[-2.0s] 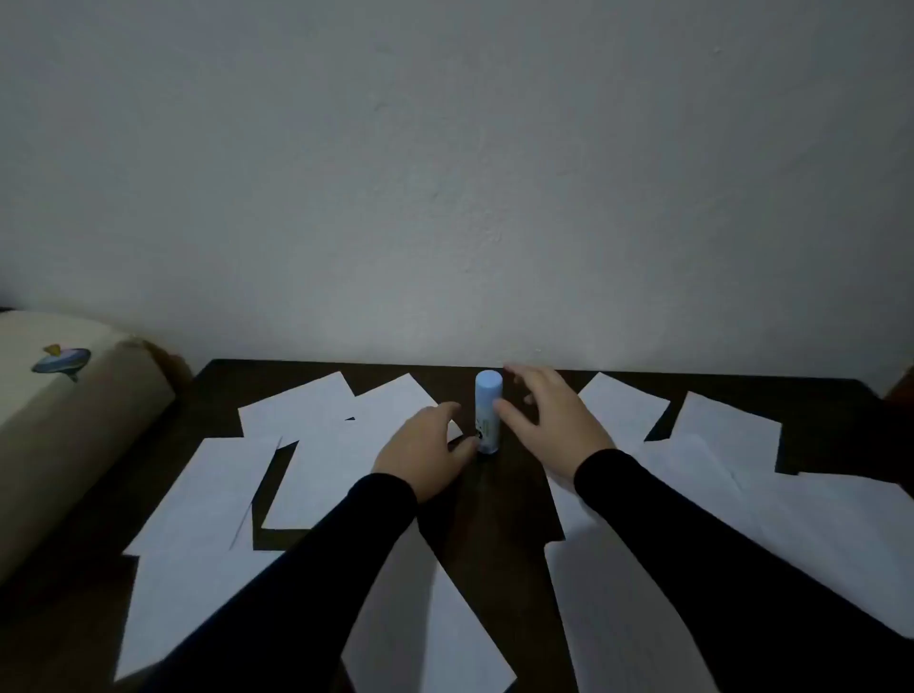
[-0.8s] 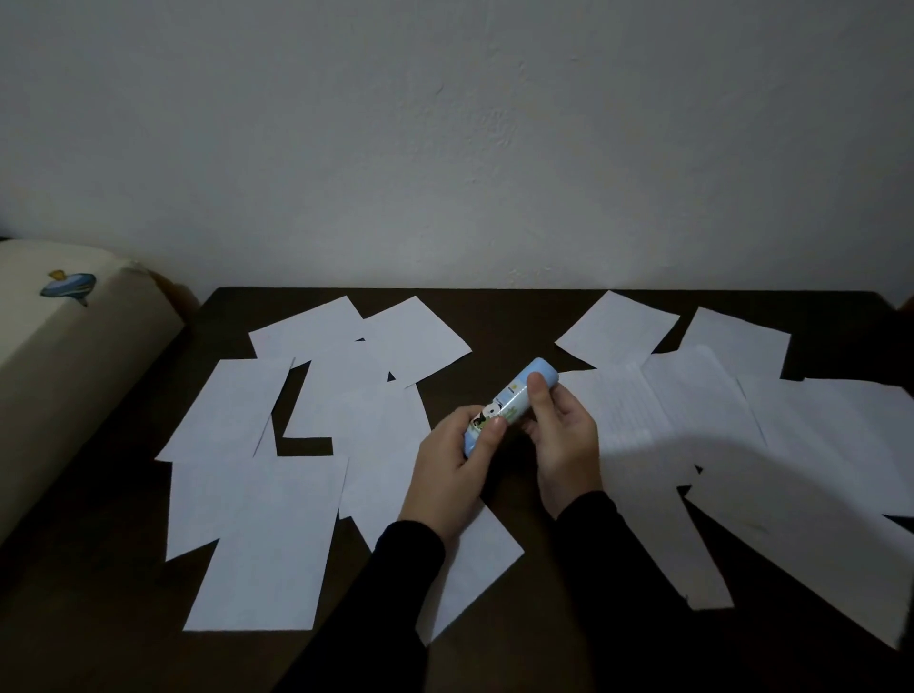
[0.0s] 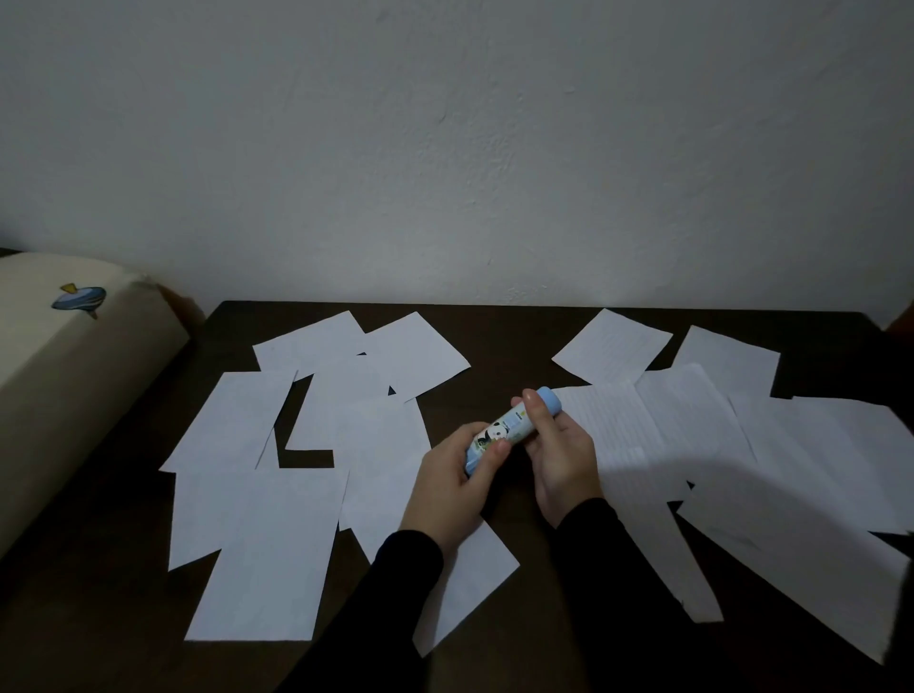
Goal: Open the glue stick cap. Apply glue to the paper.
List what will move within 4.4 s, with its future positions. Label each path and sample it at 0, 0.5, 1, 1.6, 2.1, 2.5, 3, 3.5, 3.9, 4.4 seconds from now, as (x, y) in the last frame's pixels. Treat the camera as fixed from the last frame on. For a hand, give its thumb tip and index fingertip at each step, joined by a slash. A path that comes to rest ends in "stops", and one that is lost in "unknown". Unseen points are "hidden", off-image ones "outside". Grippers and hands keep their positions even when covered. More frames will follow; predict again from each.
glue stick with panda label: (504, 434) (503, 434) (501, 431) (500, 428) (501, 430) (500, 430) (501, 430) (465, 402) (438, 397) (476, 401)
blue glue stick cap: (546, 403) (545, 403) (540, 400) (538, 395) (542, 399) (542, 398) (540, 400) (529, 402) (488, 418) (486, 419)
left hand: (505, 439)/(505, 428) (499, 435)/(504, 434) (493, 429)/(502, 433) (490, 424)/(499, 432) (492, 427)/(504, 431) (494, 426)/(500, 430) (490, 424)/(502, 433) (448, 407)/(470, 417) (434, 413)/(447, 410) (474, 426)/(467, 398)
right hand: (527, 394)/(517, 400) (541, 402)/(523, 390) (541, 400)/(521, 397) (536, 401)/(518, 398) (535, 398)/(519, 400) (539, 400)/(522, 396) (542, 397)/(521, 402) (523, 402)/(530, 391) (475, 425)/(494, 400) (495, 414)/(508, 399)

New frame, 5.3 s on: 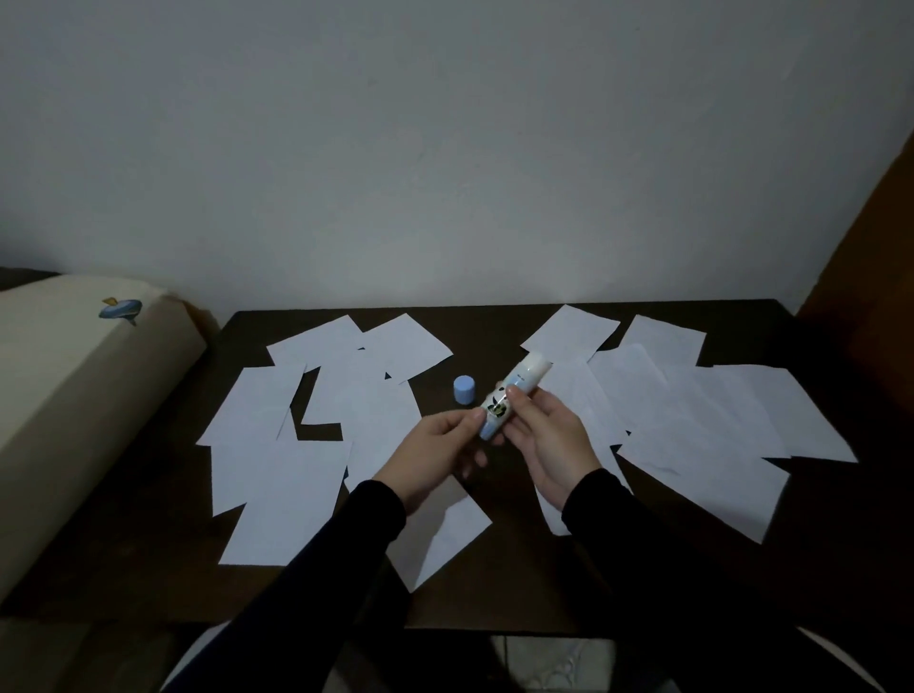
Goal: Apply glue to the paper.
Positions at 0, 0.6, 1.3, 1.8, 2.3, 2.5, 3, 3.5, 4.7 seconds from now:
left hand: (481, 410)/(500, 425) (484, 399)/(501, 420) (468, 415)/(484, 434) (476, 427)/(485, 436) (468, 418)/(484, 439) (474, 425)/(480, 441) (465, 416)/(482, 441) (462, 412)/(484, 430) (471, 416)/(486, 437)

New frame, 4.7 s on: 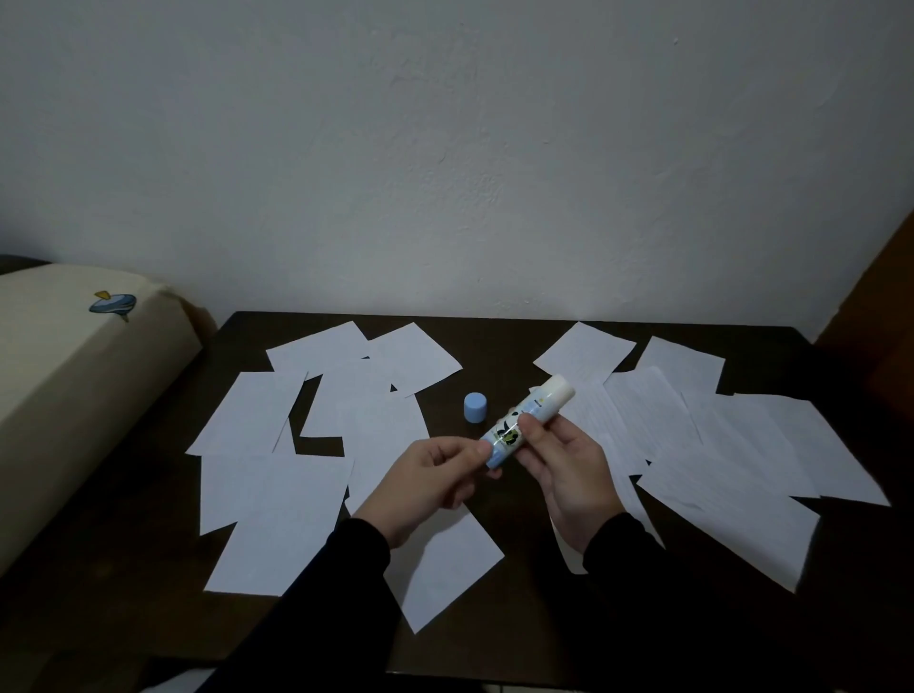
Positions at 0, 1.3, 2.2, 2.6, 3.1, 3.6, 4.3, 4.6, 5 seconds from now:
glue stick with panda label: (526, 421) (407, 401) (411, 415) (397, 421) (456, 428) (513, 499) (544, 535) (506, 530) (446, 527)
plain white paper sheet: (430, 554) (430, 554) (490, 532) (508, 539) (503, 533) (514, 553) (490, 524) (531, 539) (502, 538)
left hand: (489, 441)/(502, 464) (405, 416)/(409, 428) (419, 453)/(394, 435) (415, 459)/(384, 436) (452, 422)/(441, 406) (539, 508)/(519, 469) (565, 550)/(565, 505) (531, 549)/(532, 506) (471, 544)/(470, 505)
right hand: (525, 416)/(522, 400) (455, 504)/(468, 470) (508, 525)/(515, 478) (527, 523)/(527, 478) (538, 523)/(537, 481) (548, 553)/(546, 481) (556, 565)/(543, 485) stops

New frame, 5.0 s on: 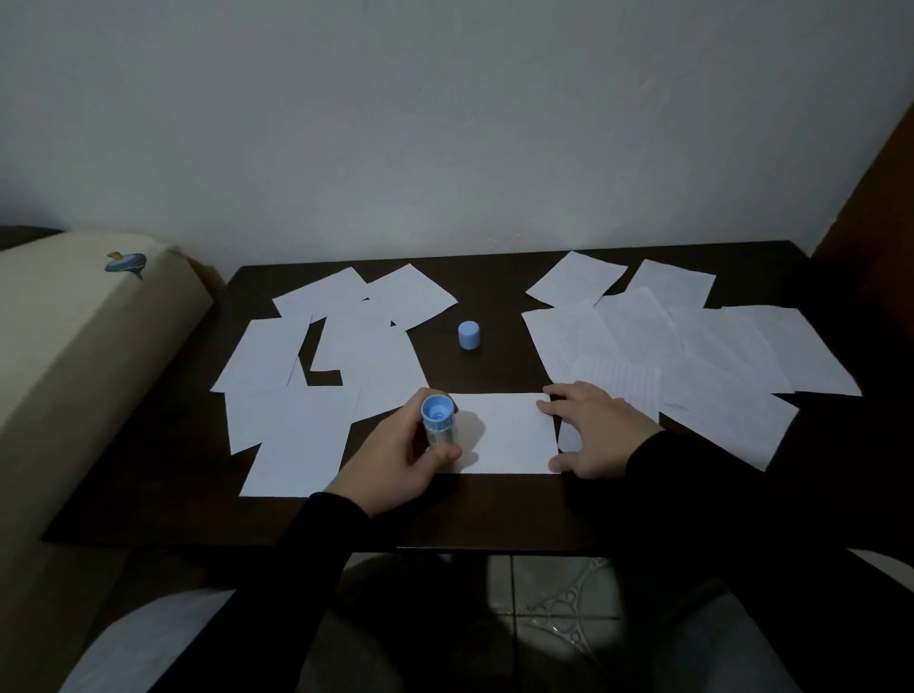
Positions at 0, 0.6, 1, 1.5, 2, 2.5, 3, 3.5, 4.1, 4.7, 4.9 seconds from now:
glue stick with panda label: (440, 429) (410, 364) (400, 339) (372, 351) (512, 364) (529, 363) (466, 349) (393, 340) (379, 364) (396, 356) (390, 356)
plain white paper sheet: (488, 433) (503, 423) (493, 407) (483, 421) (504, 436) (504, 438) (488, 425) (485, 422) (482, 422) (488, 425) (488, 427)
left hand: (462, 442)/(460, 410) (418, 336)/(396, 331) (400, 311)/(375, 307) (386, 331)/(347, 320) (520, 378)/(503, 331) (527, 379)/(532, 329) (469, 368)/(460, 319) (411, 340)/(370, 318) (392, 355)/(352, 348) (406, 344)/(368, 338) (403, 346)/(360, 336)
right hand: (542, 462)/(536, 396) (541, 462)/(535, 395) (537, 445)/(535, 396) (523, 442)/(535, 397) (522, 442)/(534, 391) (522, 444)/(535, 394) (522, 447)/(539, 396) (519, 443)/(527, 385) (497, 435)/(497, 393) (489, 430)/(517, 386) (493, 446)/(524, 397)

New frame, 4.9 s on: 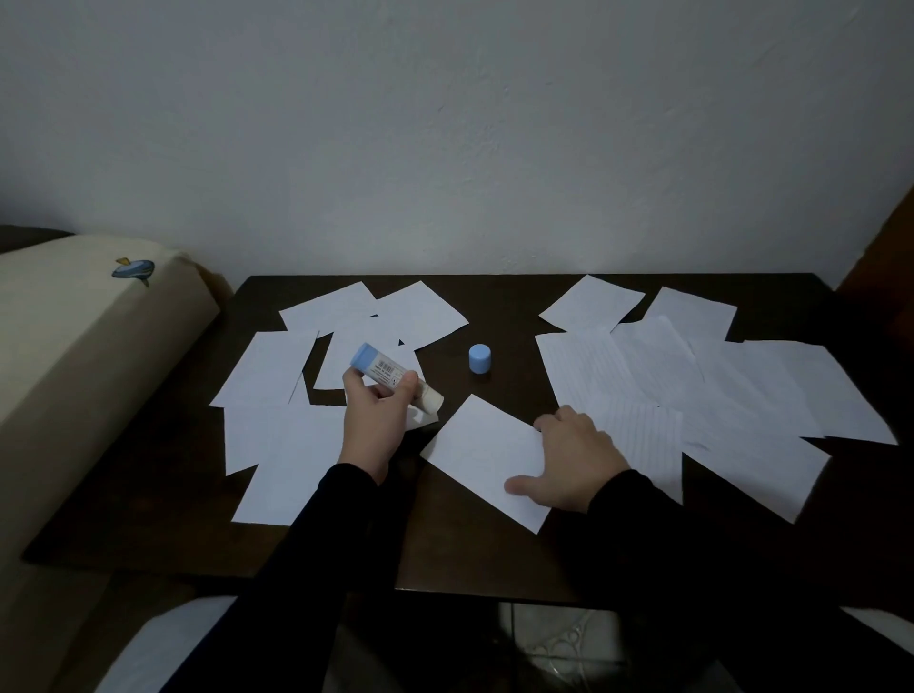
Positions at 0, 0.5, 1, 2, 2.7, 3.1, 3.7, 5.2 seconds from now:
glue stick with panda label: (397, 379) (404, 374) (408, 378) (530, 440) (472, 420) (465, 364) (535, 350) (425, 355)
plain white paper sheet: (497, 459) (520, 424) (513, 427) (503, 414) (503, 430) (503, 427) (514, 438) (506, 431)
left hand: (411, 369)/(368, 355) (416, 366)/(373, 349) (425, 370)/(378, 349) (541, 459)/(542, 405) (488, 436)/(484, 385) (486, 364)/(456, 336) (547, 362)/(542, 325) (435, 342)/(416, 336)
right hand: (501, 480)/(536, 428) (518, 432)/(550, 425) (557, 435)/(554, 444) (534, 477)/(532, 428) (535, 479)/(530, 431) (521, 444)/(528, 413) (525, 435)/(539, 396) (530, 433)/(540, 390)

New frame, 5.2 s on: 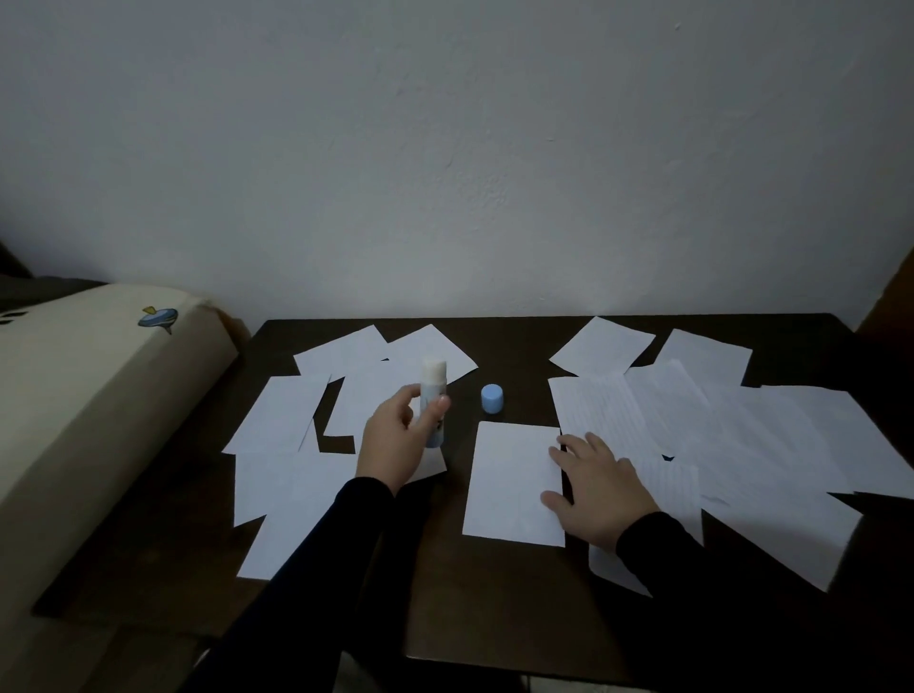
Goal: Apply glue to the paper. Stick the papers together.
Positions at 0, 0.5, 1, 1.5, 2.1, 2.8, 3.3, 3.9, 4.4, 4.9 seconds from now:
plain white paper sheet: (516, 481) (519, 496) (525, 500) (514, 521) (503, 512) (524, 556) (515, 561) hidden hidden hidden
lined white paper sheet: (656, 506) (656, 506) (656, 533) (657, 526) (612, 489) (518, 503) (505, 514) (508, 512) (503, 512) (501, 511)
left hand: (442, 392)/(424, 384) (458, 405)/(426, 382) (525, 479)/(519, 440) (501, 481)/(484, 456) (477, 496)/(432, 459) (457, 459)/(457, 488) (436, 470)/(436, 474) (440, 470)/(437, 472) (510, 506)/(503, 461) (491, 512)/(466, 468)
right hand: (540, 485)/(549, 439) (547, 474)/(547, 440) (610, 494)/(607, 442) (613, 494)/(610, 429) (621, 400)/(615, 395) (577, 458)/(567, 464) (548, 474)/(560, 480) (548, 469)/(562, 468) (508, 504)/(496, 461) (510, 513)/(521, 460)

